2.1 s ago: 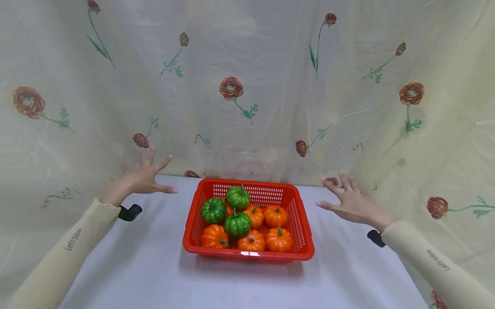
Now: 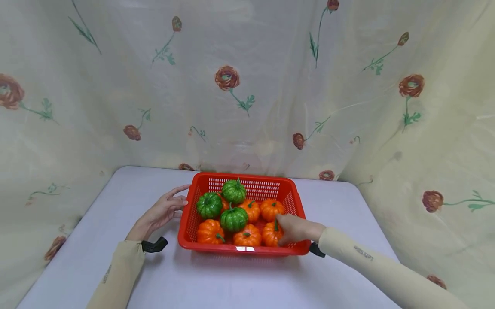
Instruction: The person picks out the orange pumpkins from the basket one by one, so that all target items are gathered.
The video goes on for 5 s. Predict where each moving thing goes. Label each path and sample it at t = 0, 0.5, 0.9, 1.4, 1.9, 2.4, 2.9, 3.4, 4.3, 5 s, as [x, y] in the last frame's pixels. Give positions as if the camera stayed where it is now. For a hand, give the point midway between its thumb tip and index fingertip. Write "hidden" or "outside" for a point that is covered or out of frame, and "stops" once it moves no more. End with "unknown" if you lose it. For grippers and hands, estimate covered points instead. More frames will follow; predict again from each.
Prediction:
small orange pumpkin: [273, 234] [272, 233] [273, 232] [274, 224] [288, 210] [312, 195] [321, 198] [321, 205] stops
right hand: [279, 229] [276, 225] [276, 225] [279, 218] [292, 205] [315, 189] [323, 191] [323, 198] [320, 185] [296, 179]

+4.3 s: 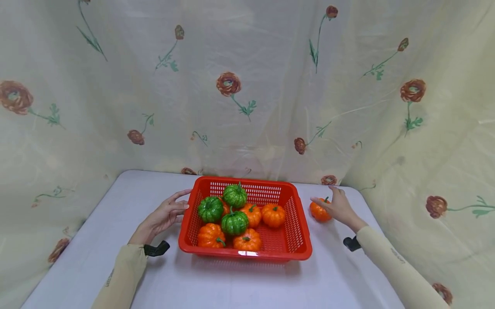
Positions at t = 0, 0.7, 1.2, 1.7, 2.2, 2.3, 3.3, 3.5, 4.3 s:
right hand: [321, 189] [297, 183] [281, 197] [277, 206] [276, 211] [275, 212] [275, 210] [276, 210] [277, 200]

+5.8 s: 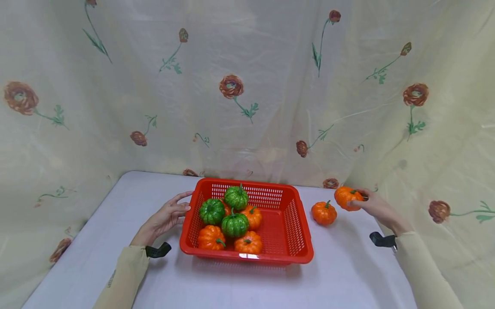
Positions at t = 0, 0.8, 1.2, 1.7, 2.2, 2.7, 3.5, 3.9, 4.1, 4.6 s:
small orange pumpkin: [348, 198] [348, 216] stops
right hand: [349, 194] [349, 210] [349, 212] [348, 202] [324, 185] [290, 186] [260, 224] [255, 235] stops

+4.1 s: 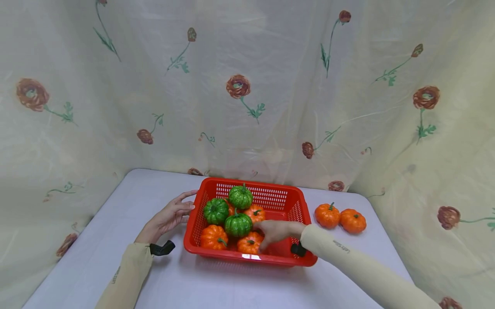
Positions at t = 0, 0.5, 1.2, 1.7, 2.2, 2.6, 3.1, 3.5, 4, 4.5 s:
small orange pumpkin: [251, 244] [252, 244] [261, 234] [281, 214] [317, 210] [338, 219] [346, 231] [343, 238] stops
right hand: [258, 237] [258, 236] [268, 224] [289, 208] [322, 205] [342, 213] [351, 227] stops

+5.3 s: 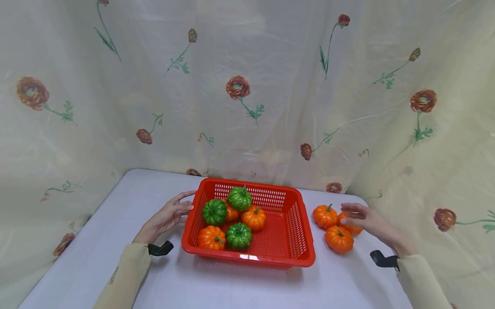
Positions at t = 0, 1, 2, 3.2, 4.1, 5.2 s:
small orange pumpkin: [254, 219] [254, 219] [253, 218] [271, 220] [329, 216] [368, 247]
right hand: [341, 209] [281, 199] [259, 212] [276, 212] [332, 210] [367, 238]

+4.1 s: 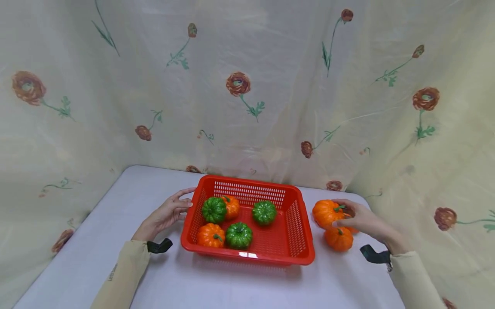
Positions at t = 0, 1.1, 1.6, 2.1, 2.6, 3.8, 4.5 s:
small orange pumpkin: [329, 215] [367, 245] [365, 247] stops
right hand: [332, 208] [367, 237] [365, 234] [353, 215] [325, 195] [243, 197] [235, 203]

